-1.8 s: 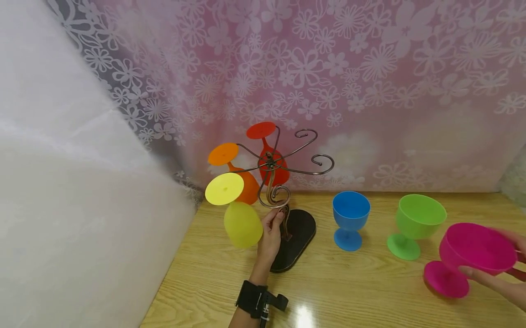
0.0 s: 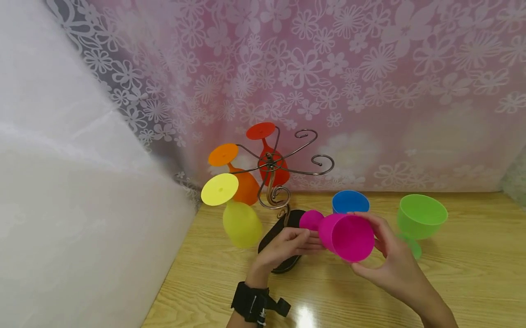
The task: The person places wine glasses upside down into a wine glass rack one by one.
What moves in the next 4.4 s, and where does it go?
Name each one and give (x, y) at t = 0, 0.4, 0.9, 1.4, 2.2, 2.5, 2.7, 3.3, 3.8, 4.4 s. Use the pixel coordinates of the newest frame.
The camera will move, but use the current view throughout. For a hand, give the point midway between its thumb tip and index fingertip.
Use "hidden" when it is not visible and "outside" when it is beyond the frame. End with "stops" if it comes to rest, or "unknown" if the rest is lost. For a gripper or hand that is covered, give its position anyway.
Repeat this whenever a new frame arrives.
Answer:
pink plastic wine glass: (341, 234) (335, 235) (328, 232) (331, 238) (334, 237) (331, 232) (330, 228) (315, 228) (306, 228) (297, 229)
left hand: (320, 234) (321, 227) (316, 222) (319, 225) (320, 228) (302, 228) (290, 225) (289, 208) stops
right hand: (356, 239) (348, 241) (339, 241) (341, 241) (341, 245) (339, 242) (339, 240) (326, 239) (315, 240) (305, 242)

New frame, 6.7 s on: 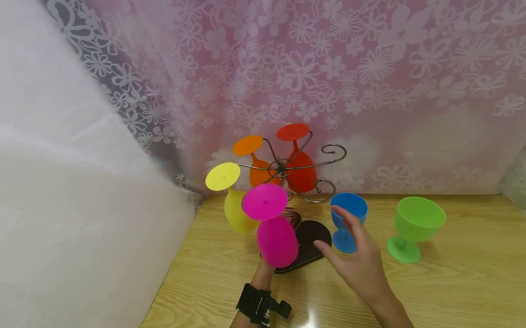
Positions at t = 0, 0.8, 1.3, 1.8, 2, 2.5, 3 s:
blue plastic wine glass: (348, 219) (348, 219) (350, 221) (364, 226) (356, 231) (337, 249) (343, 254)
right hand: (328, 225) (360, 214) (359, 214) (372, 223) (367, 232) (348, 247) (363, 253)

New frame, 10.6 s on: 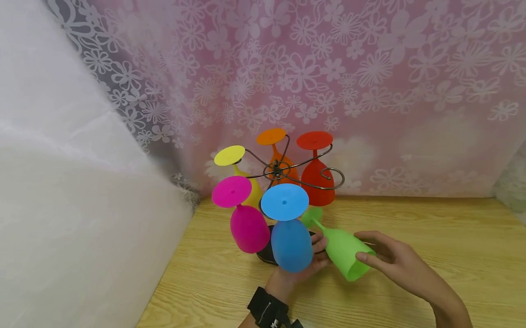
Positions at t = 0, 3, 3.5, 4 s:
green plastic wine glass: (343, 250) (343, 215) (334, 228) (344, 228)
right hand: (358, 245) (351, 224) (344, 236) (352, 238)

